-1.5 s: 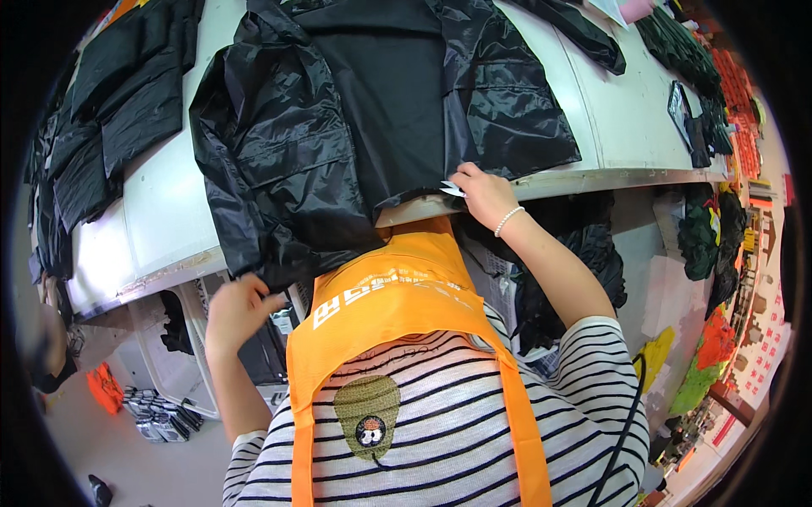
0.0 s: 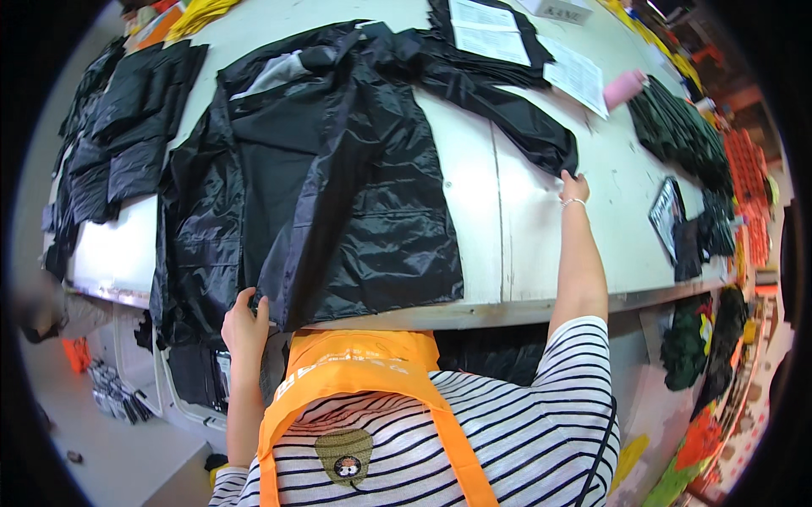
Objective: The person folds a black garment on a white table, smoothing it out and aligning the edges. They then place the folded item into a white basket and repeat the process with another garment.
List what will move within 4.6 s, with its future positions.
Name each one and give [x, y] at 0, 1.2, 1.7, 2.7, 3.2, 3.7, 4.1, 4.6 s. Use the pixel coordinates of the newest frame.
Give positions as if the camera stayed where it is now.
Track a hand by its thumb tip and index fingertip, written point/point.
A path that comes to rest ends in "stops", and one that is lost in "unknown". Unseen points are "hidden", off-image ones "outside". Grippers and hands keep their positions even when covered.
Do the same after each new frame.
black jacket: [317, 177] [294, 213] [304, 211] [348, 166] [336, 154] [340, 137] stops
small metal thread snips: hidden [441, 235] [459, 232] [446, 188] [431, 138] [416, 126] [424, 120] [412, 118]
left hand: [266, 298]/[256, 288] [321, 248]/[337, 239] [361, 233]/[369, 224] [373, 146]/[369, 139] [382, 134]/[389, 130] [379, 122]/[387, 118] [384, 117]/[391, 109] [391, 114]/[396, 104]
right hand: [567, 172]/[579, 175] [423, 239]/[420, 247] [442, 231]/[440, 250] [426, 185]/[434, 178] [420, 131]/[410, 128] [399, 119]/[401, 113] [417, 124]/[427, 118] [407, 120]/[414, 117]

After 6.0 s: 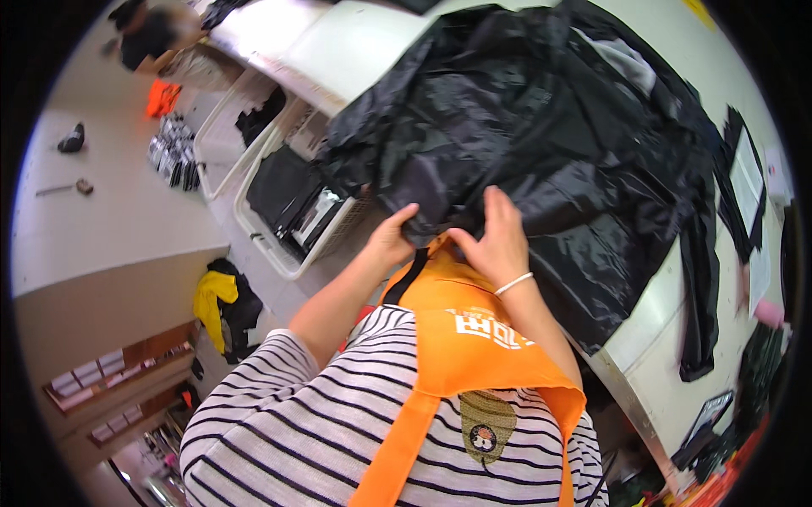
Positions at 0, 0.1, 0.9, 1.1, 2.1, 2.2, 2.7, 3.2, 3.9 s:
black jacket: [533, 152] [507, 152] [503, 178] [544, 187] [551, 192] [555, 189] [540, 171] [547, 194] [540, 188]
left hand: [415, 206]/[423, 203] [421, 208]/[432, 205] [375, 107]/[382, 90] [468, 260]/[472, 260] [495, 293]/[485, 297] [496, 291]/[486, 298] [526, 271]/[525, 280] [495, 303]/[482, 307] [487, 302]/[477, 304]
right hand: [464, 225]/[488, 193] [472, 222]/[487, 199] [720, 391]/[726, 364] [536, 309]/[547, 297] [519, 254]/[531, 234] [517, 250]/[525, 244] [603, 262]/[598, 266] [546, 260]/[543, 254] [569, 264]/[569, 262]

